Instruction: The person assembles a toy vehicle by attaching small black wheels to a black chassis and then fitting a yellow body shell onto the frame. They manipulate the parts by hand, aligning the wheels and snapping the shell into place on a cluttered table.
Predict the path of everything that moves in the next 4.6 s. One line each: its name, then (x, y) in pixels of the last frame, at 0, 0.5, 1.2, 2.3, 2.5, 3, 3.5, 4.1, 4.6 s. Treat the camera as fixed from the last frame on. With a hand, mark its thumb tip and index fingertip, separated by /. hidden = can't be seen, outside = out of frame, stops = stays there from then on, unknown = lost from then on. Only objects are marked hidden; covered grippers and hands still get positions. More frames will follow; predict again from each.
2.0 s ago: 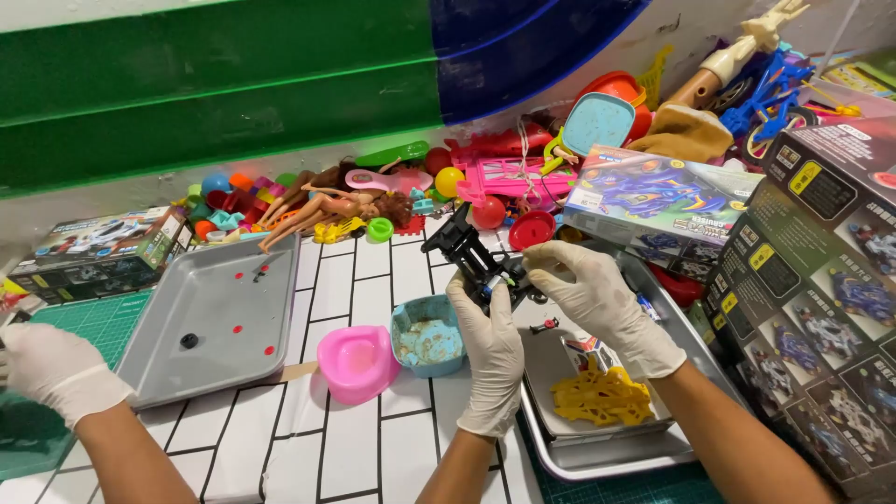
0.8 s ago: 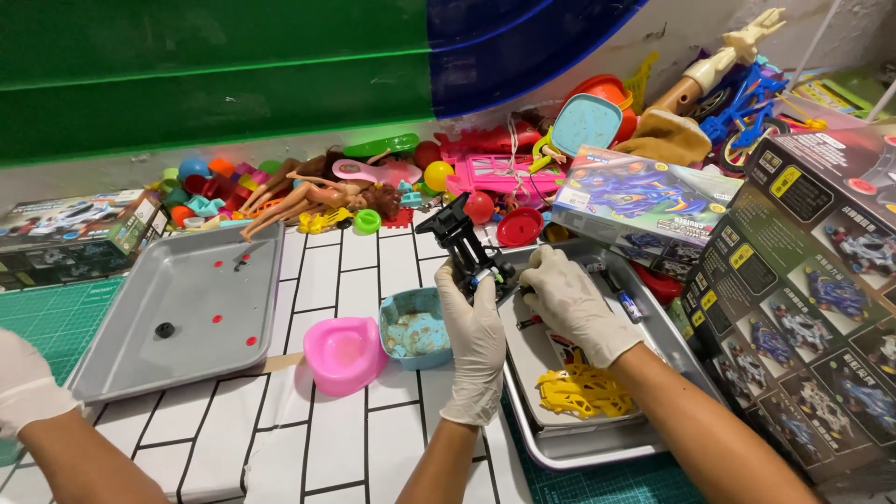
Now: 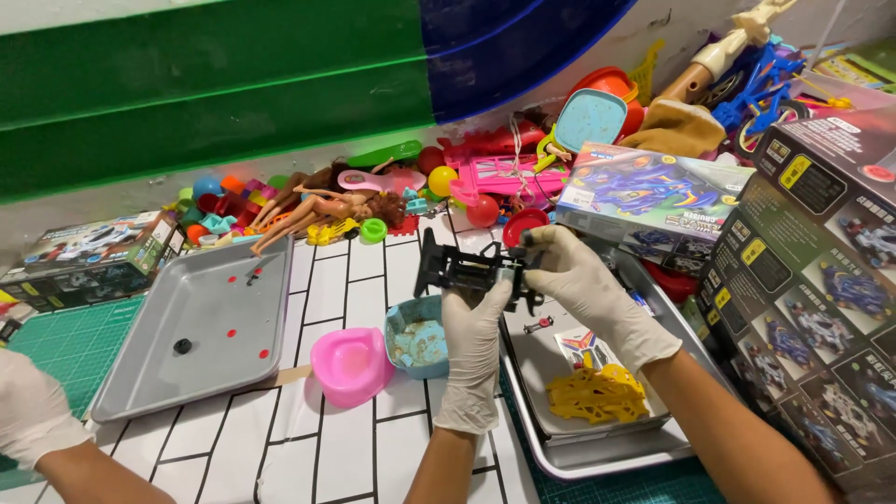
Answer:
black toy car chassis: (473, 272) (546, 287) (538, 338) (527, 316) (532, 314) (535, 310) (535, 307) (535, 309) (487, 299)
small black wheel: (528, 239) (586, 194) (542, 234) (537, 263) (534, 263) (534, 264) (530, 268) (501, 261) (475, 254)
left hand: (516, 281)/(479, 260) (518, 288)/(540, 270) (556, 304)/(557, 300) (514, 278)/(511, 270) (518, 276)/(514, 269) (511, 270)/(515, 272) (519, 282)/(516, 281) (522, 287)/(518, 291) (458, 262)/(459, 265)
right hand: (515, 278)/(523, 237) (570, 233)/(584, 193) (543, 266)/(538, 234) (534, 274)/(531, 249) (526, 276)/(525, 253) (528, 274)/(529, 252) (532, 273)/(524, 256) (531, 277)/(518, 261) (550, 298)/(539, 283)

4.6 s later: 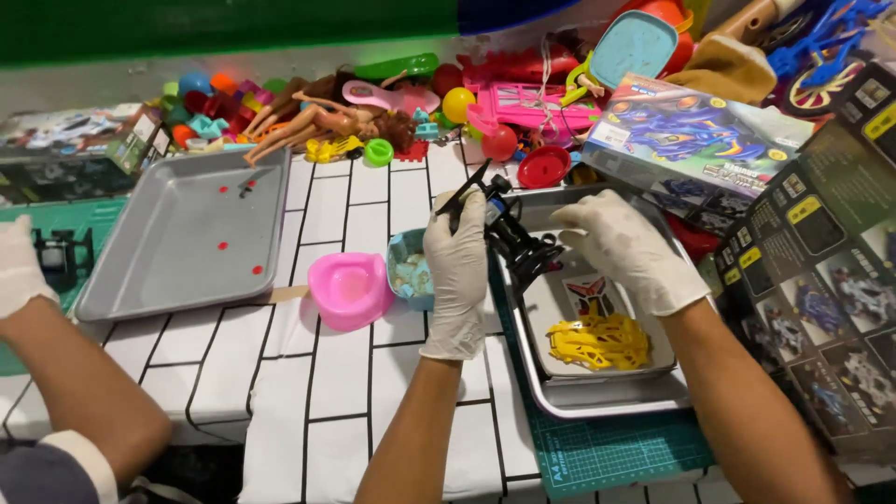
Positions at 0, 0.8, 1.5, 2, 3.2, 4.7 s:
black toy car chassis: (507, 234) (498, 223) (487, 218) (494, 218) (575, 259) (498, 214)
small black wheel: (500, 183) (485, 178) (465, 172) (481, 174) (569, 310) (530, 242)
left hand: (479, 190)/(480, 194) (458, 191)/(456, 193) (435, 194)/(428, 192) (479, 190)/(462, 184) (569, 249)/(575, 235) (488, 208)/(490, 191)
right hand: (566, 241)/(556, 225) (571, 239)/(559, 229) (562, 257)/(559, 249) (572, 237)/(563, 232) (582, 205)/(586, 169) (566, 251)/(557, 240)

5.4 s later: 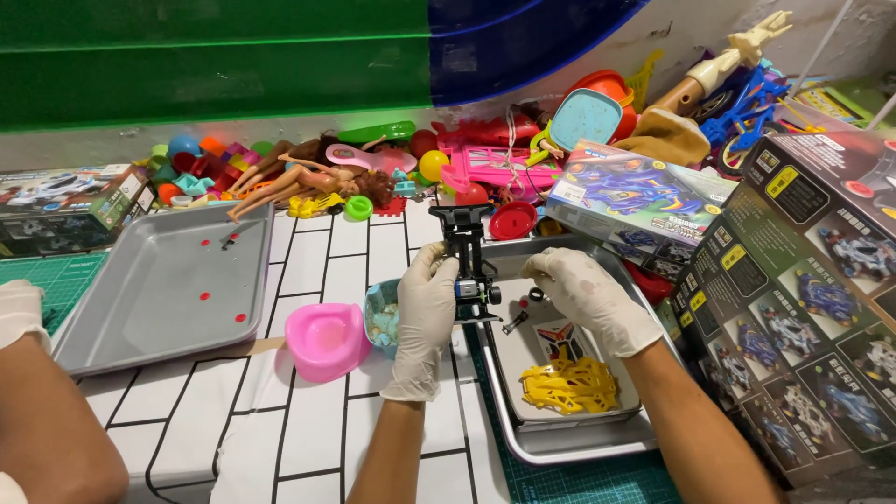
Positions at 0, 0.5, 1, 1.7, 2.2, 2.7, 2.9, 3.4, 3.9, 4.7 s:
right hand: (535, 278)/(523, 274) (547, 296)/(543, 289) (569, 260)/(568, 260) (552, 279)/(549, 261) (550, 286)/(543, 282) (557, 286)/(560, 284) (562, 287)/(564, 285) (541, 280)/(546, 267) (550, 294)/(556, 293) (542, 289)/(526, 271)

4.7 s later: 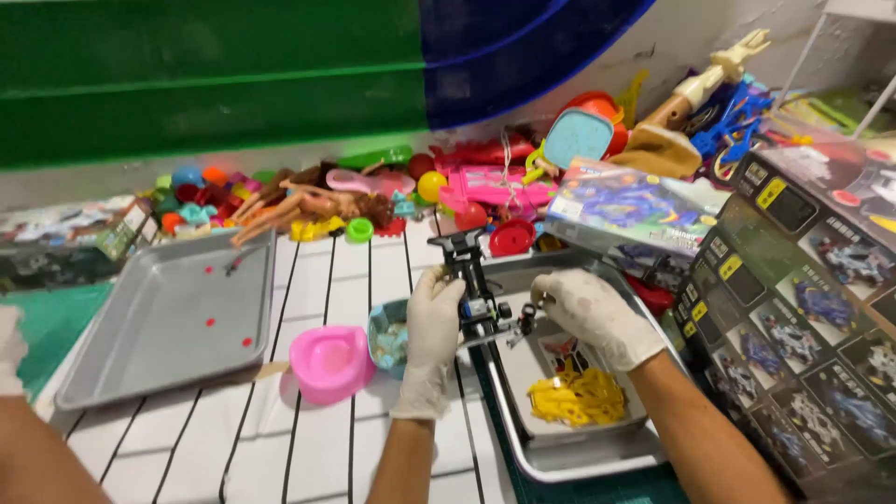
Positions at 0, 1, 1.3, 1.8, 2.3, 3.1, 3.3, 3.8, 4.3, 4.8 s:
black toy car chassis: (472, 284) (486, 298) (507, 310) (518, 314) (517, 313) (487, 302) (493, 303) (497, 305) (498, 306) (515, 316)
small black wheel: (503, 311) (517, 322) (529, 341) (542, 346) (543, 344) (521, 326) (523, 329) (526, 332) (532, 332) (543, 348)
left hand: (469, 280)/(461, 263) (477, 294)/(470, 279) (499, 302)/(493, 283) (509, 305)/(509, 284) (509, 303)/(507, 282) (472, 296)/(467, 276) (478, 296)/(473, 276) (483, 297)/(480, 276) (488, 298)/(480, 277) (511, 304)/(500, 281)
right hand: (546, 306)/(529, 288) (543, 275)/(539, 266) (530, 277)/(530, 266) (521, 283)/(523, 279) (521, 282)/(521, 273) (558, 309)/(559, 303) (569, 303)/(569, 306) (563, 301)/(563, 307) (551, 274)/(548, 263) (527, 290)/(531, 284)

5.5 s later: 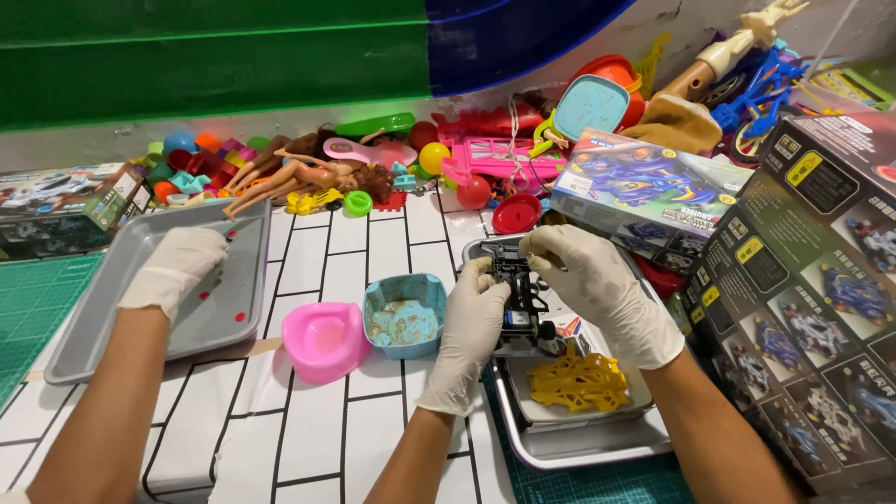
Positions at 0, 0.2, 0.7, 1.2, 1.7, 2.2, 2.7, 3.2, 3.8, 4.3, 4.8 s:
black toy car chassis: (517, 297) (517, 295) (527, 313) (524, 308) stops
small black wheel: (546, 330) (548, 327) (555, 341) (555, 338) (554, 336) (554, 336) (556, 340) (553, 346) (556, 350) (550, 347) (549, 345)
left hand: (504, 290)/(495, 264) (506, 286)/(497, 257) (515, 296)/(518, 267) (512, 294)/(513, 268) (510, 290)/(511, 263) (508, 289)/(506, 263) (514, 283)/(511, 267) (506, 276)/(505, 271) (517, 276)/(518, 268) (508, 271)/(501, 257) (510, 271)/(498, 256)
right hand: (525, 261)/(525, 249) (523, 265)/(526, 249) (519, 273)/(522, 268) (521, 276)/(523, 269) (531, 265)/(525, 264) (527, 259)/(528, 247) (523, 273)/(521, 245) (517, 272)/(516, 232) (514, 267)/(518, 241) stops

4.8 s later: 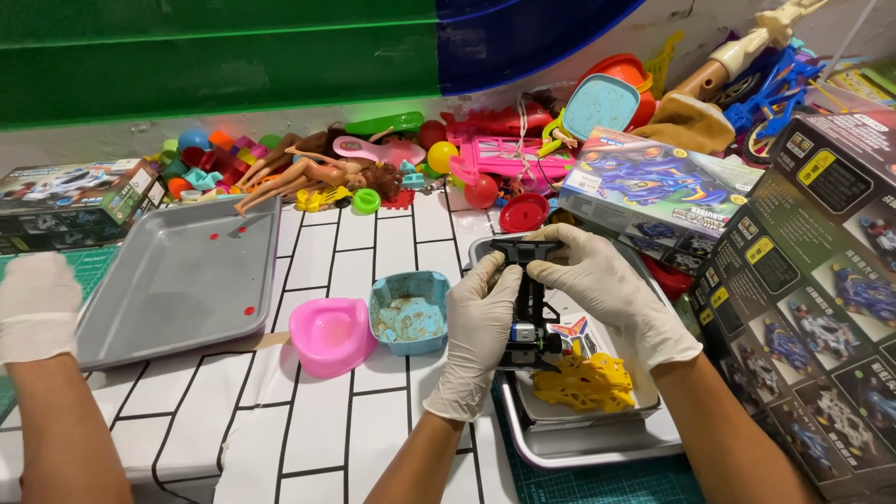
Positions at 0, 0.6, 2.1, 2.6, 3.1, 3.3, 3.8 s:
black toy car chassis: (528, 304) (531, 302) (534, 304) (524, 298) (531, 296) (535, 287) (518, 285)
small black wheel: (553, 343) (557, 339) (559, 341) (557, 333) (564, 330) (565, 323) (546, 317)
left hand: (515, 268)/(502, 253) (518, 267)/(503, 253) (518, 271)/(503, 256) (506, 267)/(491, 254) (515, 296)/(499, 250) (522, 292)/(516, 249) (502, 282)/(491, 256)
right hand: (527, 269)/(527, 239) (526, 270)/(525, 236) (523, 273)/(525, 243) (516, 275)/(522, 229) (529, 270)/(531, 232) (539, 260)/(548, 219) (544, 244)/(557, 202)

